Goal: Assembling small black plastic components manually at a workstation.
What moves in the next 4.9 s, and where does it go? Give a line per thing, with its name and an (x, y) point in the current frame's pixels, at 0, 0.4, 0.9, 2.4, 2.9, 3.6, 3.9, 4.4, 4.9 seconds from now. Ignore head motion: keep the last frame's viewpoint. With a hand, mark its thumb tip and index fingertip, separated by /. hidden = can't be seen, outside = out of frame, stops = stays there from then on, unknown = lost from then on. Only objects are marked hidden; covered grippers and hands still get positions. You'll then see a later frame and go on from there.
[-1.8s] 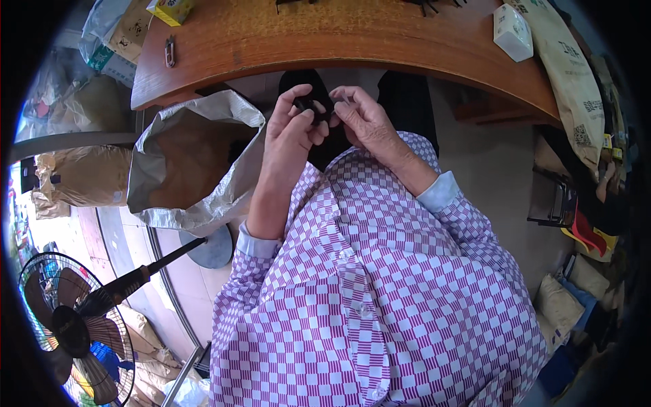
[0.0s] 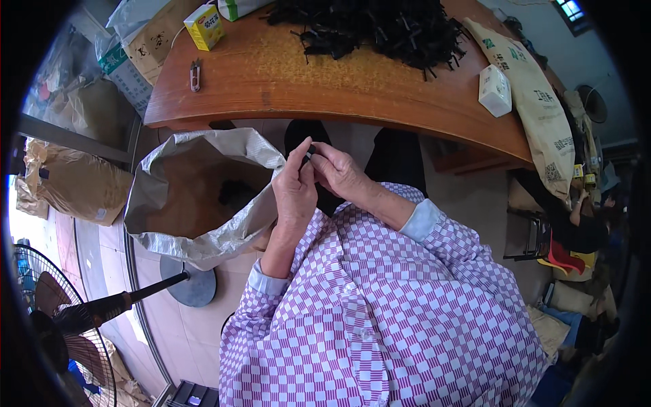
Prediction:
small metal blade tool: (309, 156) (306, 145) (304, 149) (347, 108) (343, 136) (340, 168) (341, 160) (362, 154) (352, 149)
small black plastic part: (306, 158) (301, 144) (300, 148) hidden hidden hidden hidden hidden hidden
small black plastic part: hidden hidden hidden (313, 110) (338, 159) (333, 170) (332, 161) (346, 174) (341, 169)
left hand: (308, 164)/(308, 141) (303, 156)/(298, 132) (302, 159)/(299, 135) (304, 126)/(308, 111) (349, 167)/(340, 149) (338, 177)/(334, 161) (337, 167)/(333, 150) (341, 169)/(352, 150) (344, 176)/(347, 153)
right hand: (312, 156)/(301, 151) (312, 147)/(297, 138) (308, 151)/(295, 144) (342, 110)/(335, 119) (360, 161)/(352, 159) (344, 170)/(339, 171) (349, 161)/(340, 162) (360, 161)/(349, 161) (347, 161)/(338, 159)

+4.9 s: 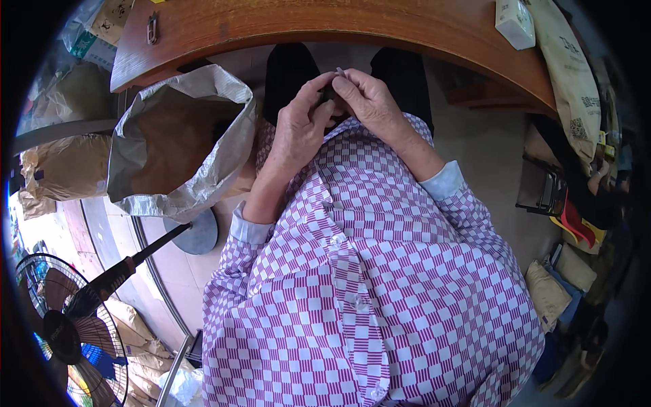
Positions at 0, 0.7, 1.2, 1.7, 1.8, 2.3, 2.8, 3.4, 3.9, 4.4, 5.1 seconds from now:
small metal blade tool: (340, 72) (306, 86) (313, 73) (310, 77) (310, 74) outside (443, 3) (346, 89) (341, 75) (335, 72) (324, 87)
small black plastic part: (328, 96) (305, 85) (310, 71) (309, 76) (309, 73) hidden hidden hidden hidden hidden hidden
small black plastic part: hidden hidden hidden hidden hidden hidden outside (333, 98) (329, 99) (327, 88) (320, 88)
left hand: (331, 103)/(334, 77) (304, 97)/(304, 68) (309, 86)/(306, 59) (307, 88)/(309, 60) (305, 89)/(308, 58) (198, 106)/(187, 85) (295, 68)/(279, 27) (329, 108)/(328, 68) (339, 109)/(334, 77) (334, 100)/(332, 75) (324, 102)/(322, 75)
right hand: (333, 86)/(325, 84) (311, 85)/(298, 80) (321, 76)/(301, 72) (319, 78)/(300, 74) (315, 77)/(298, 76) outside (433, 6)/(442, 16) (342, 97)/(344, 110) (333, 88)/(327, 90) (342, 77)/(326, 82) (328, 87)/(316, 75)

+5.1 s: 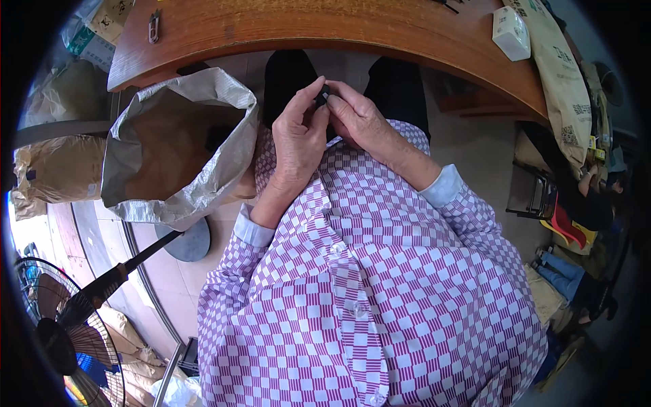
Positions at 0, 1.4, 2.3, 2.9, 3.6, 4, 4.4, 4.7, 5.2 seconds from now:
small metal blade tool: (325, 96) (337, 95) (297, 98) (342, 2) outside outside (343, 66) (332, 78) (312, 107)
small black plastic part: (321, 97) (322, 113) (290, 104) (193, 132) hidden hidden hidden hidden hidden
small black plastic part: hidden hidden hidden hidden hidden (344, 14) (334, 90) (312, 100) (304, 107)
left hand: (325, 110)/(324, 83) (331, 127)/(328, 98) (297, 110)/(288, 95) (198, 134)/(188, 123) (218, 129)/(210, 111) (315, 72)/(298, 17) (338, 107)/(331, 59) (325, 114)/(315, 86) (314, 119)/(306, 100)
right hand: (331, 96)/(318, 83) (326, 106)/(324, 111) (299, 101)/(298, 106) outside outside outside/(364, 18) (329, 74)/(339, 79) (337, 81)/(330, 102) (317, 111)/(320, 116)

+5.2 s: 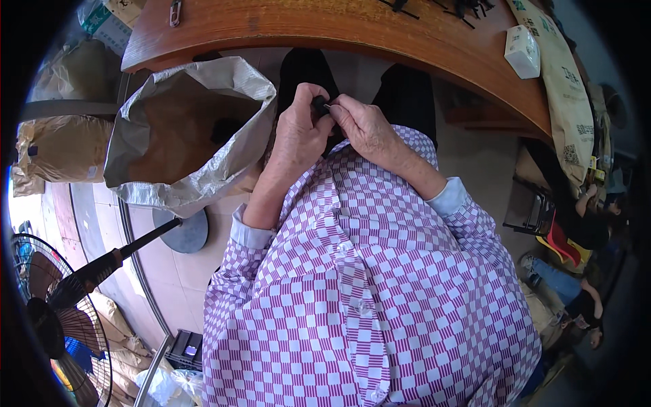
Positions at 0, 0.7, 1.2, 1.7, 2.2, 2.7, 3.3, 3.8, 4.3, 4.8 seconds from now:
small metal blade tool: (328, 106) (366, 80) (360, 90) (331, 96) (323, 94) hidden hidden hidden hidden (346, 115)
small black plastic part: (319, 106) (321, 92) (341, 105) (328, 94) (322, 93) (217, 114) hidden hidden hidden hidden
small black plastic part: (400, 4) (400, 4) (400, 4) (400, 4) (400, 4) (398, 4) (401, 6) outside (394, 13) (337, 102)
left hand: (328, 118)/(322, 99) (318, 91)/(320, 65) (344, 113)/(353, 90) (326, 108)/(330, 82) (318, 104)/(323, 77) (218, 117)/(219, 98) (350, 133)/(353, 125) (339, 121)/(342, 113) (341, 126)/(343, 114) (335, 108)/(333, 82)
right hand: (332, 110)/(334, 116) (353, 91)/(343, 89) (350, 103)/(340, 102) (341, 98)/(322, 94) (329, 94)/(315, 89) (397, 18)/(405, 14) (402, 15)/(407, 16) (402, 11)/(407, 12) (398, 28)/(400, 31) (347, 122)/(348, 114)

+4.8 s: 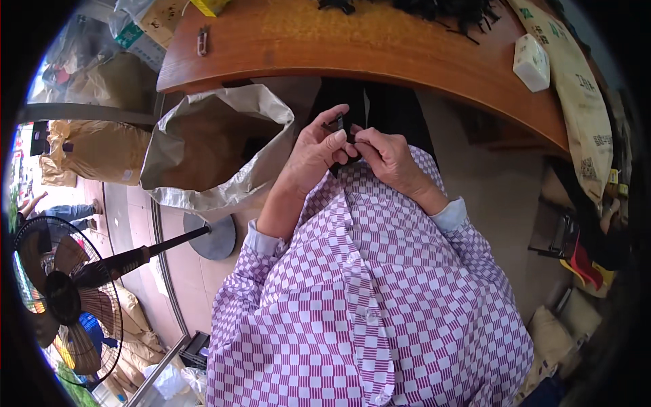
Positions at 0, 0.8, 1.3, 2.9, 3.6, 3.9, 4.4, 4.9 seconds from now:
small metal blade tool: (355, 139) (356, 142) (353, 142) (378, 129) (360, 129) (352, 130) (387, 45) outside
small black plastic part: (343, 128) (347, 142) (345, 144) (363, 144) (355, 127) (349, 130) (227, 135) hidden
left hand: (342, 133)/(345, 108) (357, 151)/(349, 134) (355, 150)/(347, 133) (362, 155)/(371, 129) (352, 139)/(356, 113) (348, 140)/(353, 114) (237, 140)/(229, 118) (284, 130)/(278, 108)

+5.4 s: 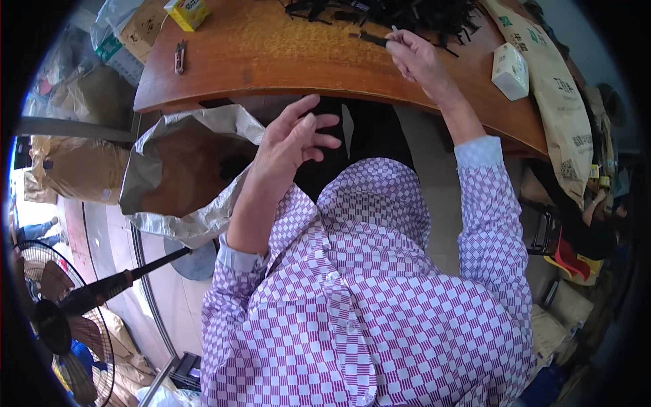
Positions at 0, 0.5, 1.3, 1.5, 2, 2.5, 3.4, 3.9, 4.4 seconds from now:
small metal blade tool: (395, 31) (364, 128) (336, 154) (335, 159) (336, 156) (346, 143) (343, 137) (325, 146) hidden
small black plastic part: (373, 40) (354, 146) (326, 151) (325, 156) (329, 156) (309, 145) (332, 154) (323, 143) (283, 143)
left hand: (311, 116)/(315, 102) (345, 176)/(353, 129) (338, 161)/(330, 145) (336, 166)/(328, 150) (333, 163)/(330, 146) (309, 143)/(309, 127) (332, 164)/(338, 140) (323, 156)/(325, 131) (281, 152)/(281, 129)
right hand: (389, 45)/(387, 50) (371, 148)/(376, 137) (342, 158)/(341, 161) (340, 163)/(340, 168) (339, 160)/(334, 161) (344, 147)/(334, 148) (340, 149)/(332, 146) (332, 148)/(317, 140) (327, 132)/(320, 122)

